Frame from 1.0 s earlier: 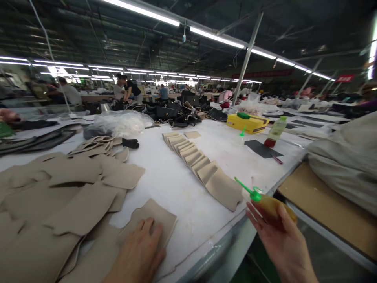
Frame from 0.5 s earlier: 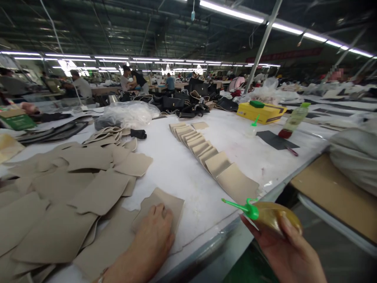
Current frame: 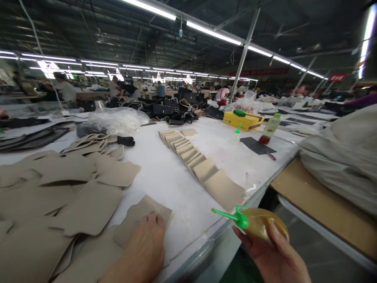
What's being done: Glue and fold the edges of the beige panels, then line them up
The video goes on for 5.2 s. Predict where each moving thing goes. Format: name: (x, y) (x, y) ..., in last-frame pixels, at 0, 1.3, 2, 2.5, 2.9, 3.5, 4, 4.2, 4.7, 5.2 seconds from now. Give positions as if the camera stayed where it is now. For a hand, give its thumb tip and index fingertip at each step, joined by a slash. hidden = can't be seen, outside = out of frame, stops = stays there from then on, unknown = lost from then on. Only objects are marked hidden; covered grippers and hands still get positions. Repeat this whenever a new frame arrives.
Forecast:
amber glue bottle with green nozzle: (261, 224) (201, 218) (204, 218) (204, 220) (202, 226) (197, 247) (201, 244) (200, 245) (202, 239) (209, 218)
left hand: (152, 242)/(161, 225) (160, 227)/(170, 217) (159, 230)/(169, 219) (157, 233)/(168, 218) (157, 232)/(166, 220) (158, 231)/(166, 216) stops
right hand: (269, 222)/(260, 213) (193, 221)/(202, 199) (197, 220)/(205, 201) (198, 226)/(206, 206) (196, 232)/(204, 212) (192, 248)/(200, 223) (196, 251)/(202, 223) (195, 251)/(201, 223) (196, 244)/(205, 221) (202, 221)/(212, 205)

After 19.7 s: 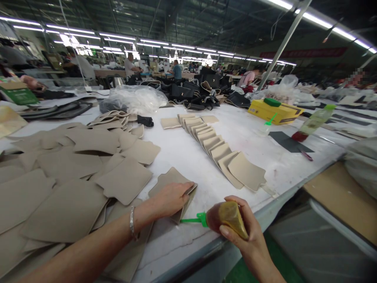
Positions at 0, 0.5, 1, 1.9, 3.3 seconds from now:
amber glue bottle with green nozzle: (225, 219) (228, 214) (224, 220) (234, 205) (235, 216)
right hand: (223, 216)/(230, 198) (222, 218)/(231, 200) (220, 222)/(229, 201) (228, 204)/(239, 191) (237, 215)/(233, 202)

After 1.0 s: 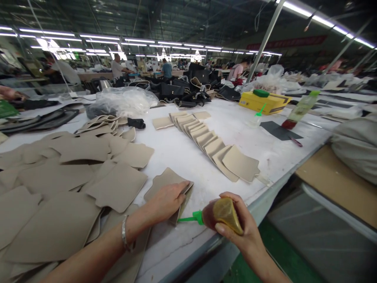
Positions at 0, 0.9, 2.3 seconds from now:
amber glue bottle with green nozzle: (221, 215) (229, 200) (231, 210)
right hand: (217, 218)/(224, 196) (223, 199)/(233, 184) (232, 209)/(228, 196)

